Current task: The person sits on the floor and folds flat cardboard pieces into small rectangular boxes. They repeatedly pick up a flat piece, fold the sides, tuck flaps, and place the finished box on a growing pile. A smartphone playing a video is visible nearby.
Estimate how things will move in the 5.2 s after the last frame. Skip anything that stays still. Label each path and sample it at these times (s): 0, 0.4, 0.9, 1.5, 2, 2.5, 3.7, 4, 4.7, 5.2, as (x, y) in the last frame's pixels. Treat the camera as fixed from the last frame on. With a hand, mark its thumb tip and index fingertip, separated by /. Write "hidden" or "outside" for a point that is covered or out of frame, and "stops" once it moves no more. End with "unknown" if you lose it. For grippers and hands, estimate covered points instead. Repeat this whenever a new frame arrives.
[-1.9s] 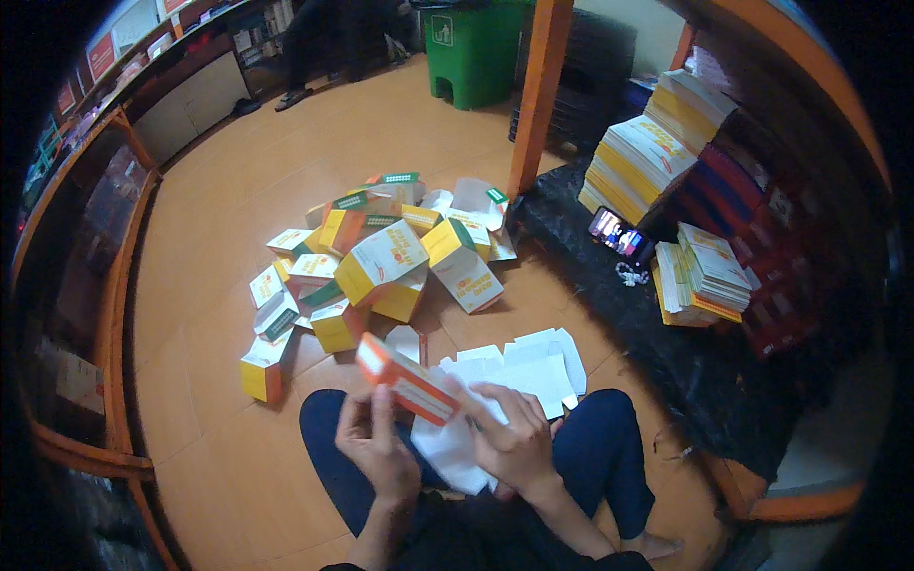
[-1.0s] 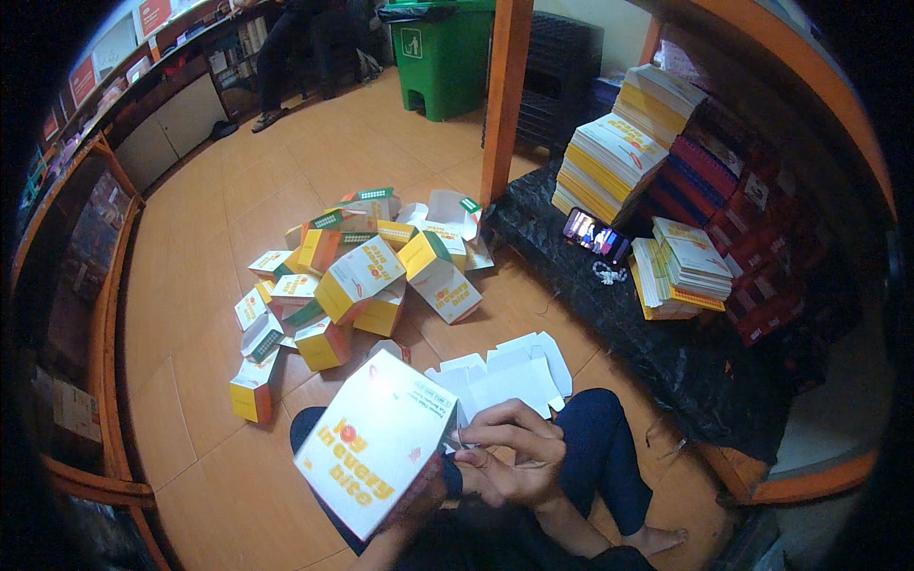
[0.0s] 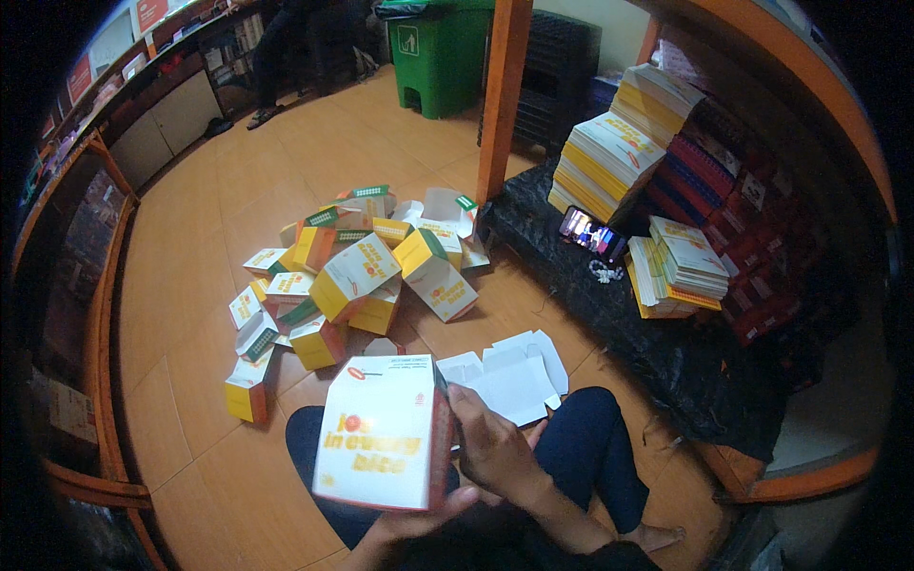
printed cardboard food box: (383, 433) (391, 447) (387, 424) (405, 396) (484, 425) (462, 440) (434, 212) (463, 245) stops
printed cardboard food box: (381, 347) (381, 347) (381, 347) (381, 347) (381, 347) (381, 347) (371, 379) (368, 385) (359, 205) (389, 203)
printed cardboard food box: (496, 383) (496, 383) (496, 383) (496, 383) (496, 383) (496, 383) (496, 383) (496, 383) (457, 386) (463, 390)
left hand: (473, 491)/(442, 422) (436, 442)/(405, 402) (428, 437)/(425, 415) (427, 422)/(415, 398) (424, 470)/(442, 450) (432, 414)/(433, 401) (419, 432)/(398, 388) (399, 434)/(397, 420) (408, 361)/(394, 333) (435, 411)/(425, 397)
right hand: (452, 430)/(448, 386) (465, 419)/(460, 394) (456, 433)/(439, 404) (449, 428)/(447, 409) (519, 377)/(504, 347) (472, 399)/(472, 389) (479, 254)/(488, 237) (445, 395)/(455, 377) (461, 411)/(461, 397) (478, 407)/(476, 389)

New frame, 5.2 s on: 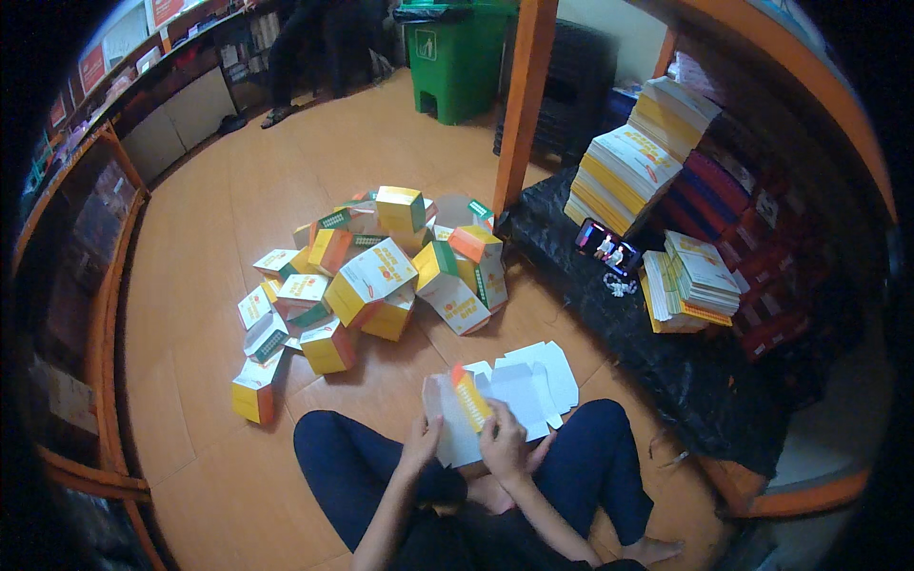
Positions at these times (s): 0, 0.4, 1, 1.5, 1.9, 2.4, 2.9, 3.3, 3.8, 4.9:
printed cardboard food box: (488, 405) (503, 414) (557, 492) (529, 501) (520, 457) (481, 487) (474, 494) (467, 429) (413, 444) (487, 428)
left hand: (445, 419)/(435, 404) (441, 418)/(442, 404) (435, 444)/(431, 428) (462, 437)/(436, 411) (443, 445)/(432, 435) (439, 437)/(419, 418) (496, 471)/(453, 404) (451, 436)/(439, 414) (422, 431)/(390, 402) (443, 426)/(421, 401)
right hand: (490, 417)/(489, 399) (455, 462)/(451, 441) (472, 443)/(464, 421) (476, 441)/(473, 418) (459, 451)/(465, 436) (459, 449)/(450, 430) (457, 429)/(473, 403) (475, 405)/(476, 389) (446, 440)/(440, 415) (450, 430)/(452, 426)

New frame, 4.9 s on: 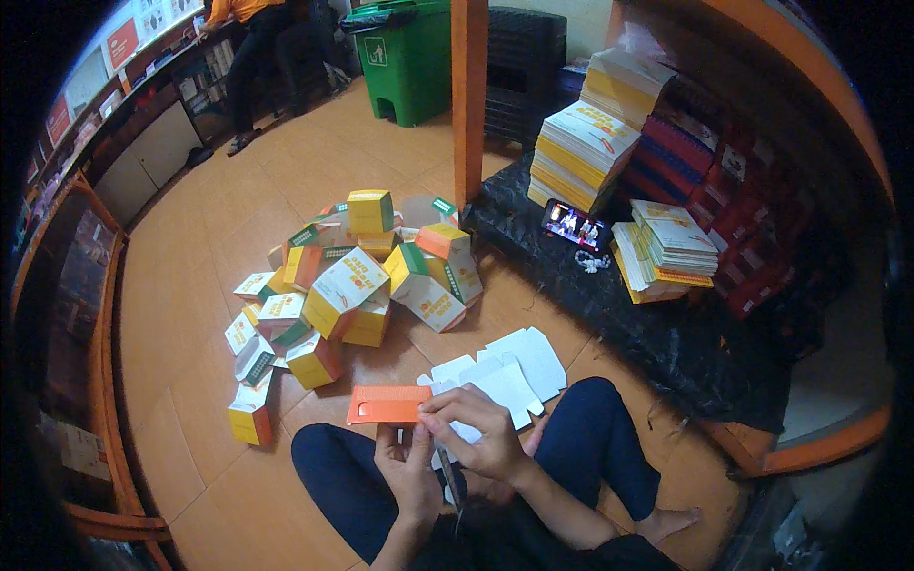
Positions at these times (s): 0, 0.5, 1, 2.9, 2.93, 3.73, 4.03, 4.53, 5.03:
printed cardboard food box: (396, 411) (375, 412) (373, 387) (430, 448) (434, 457) (405, 431) (399, 409) (391, 402) (357, 434)
left hand: (423, 423)/(400, 401) (438, 442)/(411, 413) (451, 440)/(443, 439) (405, 427)/(395, 418) (405, 427)/(394, 420) (422, 439)/(413, 434) (413, 443)/(409, 428) (345, 421)/(341, 408) (402, 434)/(358, 420)
right hand: (428, 425)/(430, 422) (455, 412)/(465, 410) (479, 413)/(480, 404) (454, 430)/(450, 417) (454, 431)/(451, 419) (439, 438)/(437, 424) (425, 445)/(412, 426) (455, 422)/(451, 390) (444, 434)/(445, 418)

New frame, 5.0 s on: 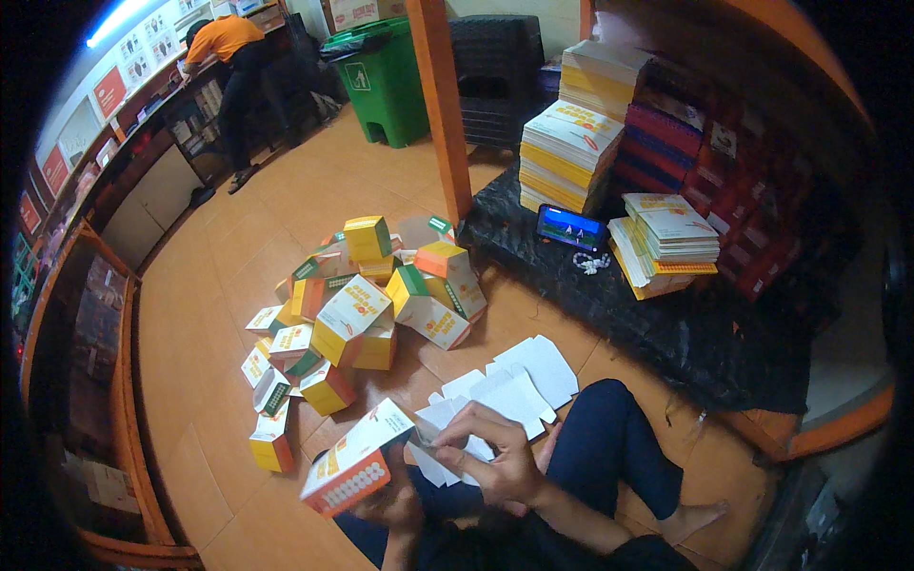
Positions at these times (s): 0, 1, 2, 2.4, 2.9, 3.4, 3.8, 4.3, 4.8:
printed cardboard food box: (363, 457) (382, 447) (390, 456) (397, 440) (458, 419) (450, 427) (436, 457) (454, 418) (423, 455)
left hand: (409, 454)/(365, 443) (428, 454)/(413, 437) (422, 449)/(417, 433) (416, 447)/(410, 430) (435, 475)/(442, 459) (428, 438)/(410, 408) (382, 430)/(386, 426) (451, 467)/(444, 448) (377, 450)/(384, 432)
right hand: (444, 452)/(443, 437) (442, 444)/(419, 406) (446, 441)/(437, 421) (439, 454)/(432, 439) (491, 391)/(477, 356) (466, 414)/(463, 402) (454, 443)/(456, 406) (491, 407)/(485, 400) (430, 458)/(420, 413)

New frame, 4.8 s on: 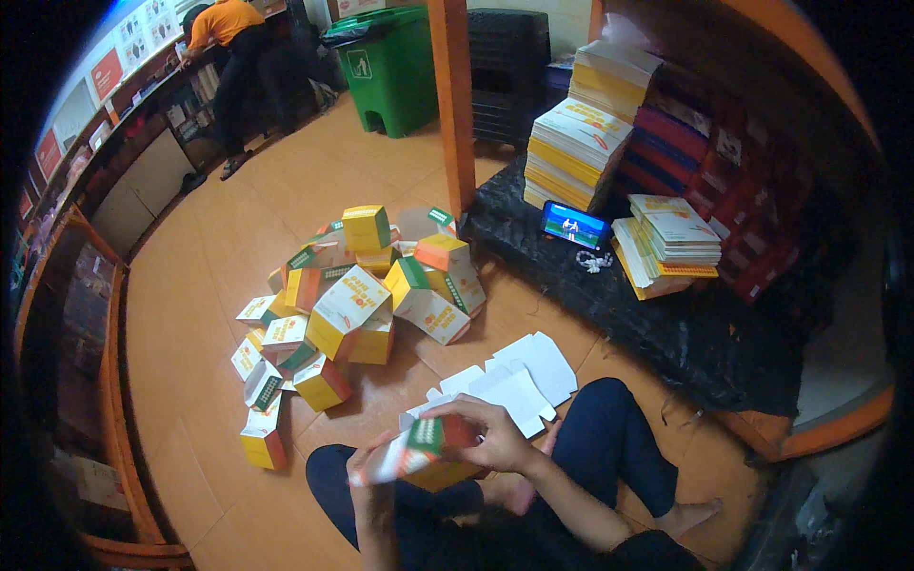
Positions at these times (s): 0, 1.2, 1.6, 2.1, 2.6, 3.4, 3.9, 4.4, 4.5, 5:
printed cardboard food box: (421, 453) (389, 237) stops
printed cardboard food box: (490, 397) (490, 397) (490, 397) (490, 397) (502, 407) (488, 438) (521, 539) (448, 477) (454, 465) (481, 466)
left hand: (379, 449)/(385, 430) (388, 454)/(395, 446) (402, 455)/(408, 446) (417, 459)/(415, 446) (406, 430)/(402, 425) (418, 426)/(418, 420) (412, 431)/(411, 422) (416, 462)/(393, 433) (403, 469)/(390, 449) (427, 469)/(417, 454)
right hand: (435, 457)/(426, 411) (449, 422)/(436, 404) (446, 421)/(434, 401) (445, 418)/(435, 393) (439, 431)/(424, 398) (448, 407)/(445, 398) (442, 432)/(425, 417) (439, 468)/(431, 444) (441, 475)/(431, 454) (441, 469)/(448, 462)

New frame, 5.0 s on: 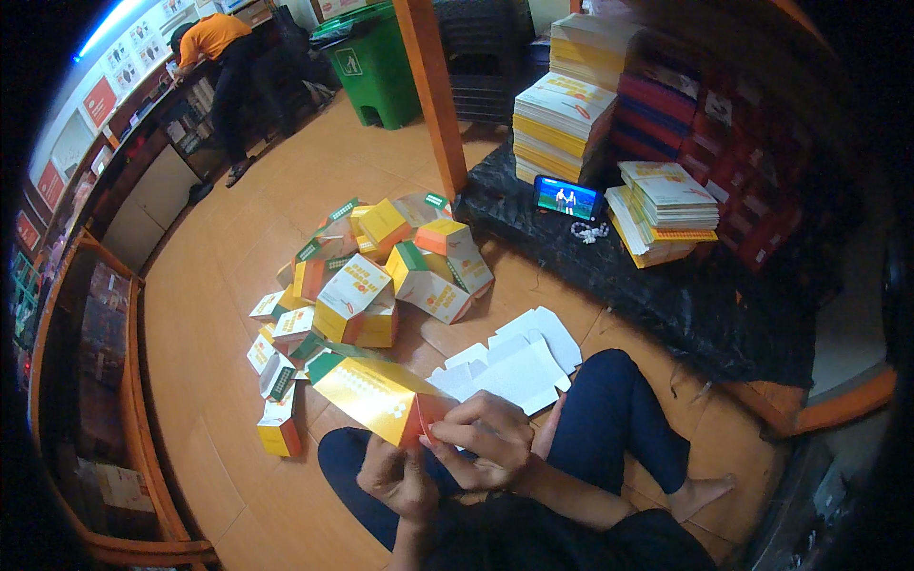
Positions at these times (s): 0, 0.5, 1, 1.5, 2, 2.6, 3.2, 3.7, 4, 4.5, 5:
printed cardboard food box: (378, 395) (371, 408) (350, 414) (379, 402) (392, 398) (353, 422) (344, 336) (392, 436) (397, 428) (414, 407) (405, 403)
left hand: (417, 440)/(407, 425) (403, 437)/(389, 414) (424, 432)/(394, 421) (403, 427)/(398, 409) (413, 425)/(412, 408) (389, 422)/(380, 403) (428, 417)/(428, 421) (432, 421)/(432, 412) (434, 425)/(437, 418) (416, 422)/(418, 401) (429, 405)/(430, 395)
right hand: (425, 437)/(429, 429) (417, 433)/(389, 406) (436, 419)/(421, 394) (422, 429)/(407, 405) (424, 429)/(427, 418) (447, 414)/(448, 405) (455, 405)/(455, 396) (449, 431)/(433, 417) (454, 434)/(440, 418) (467, 412)/(449, 387) (461, 412)/(457, 392)

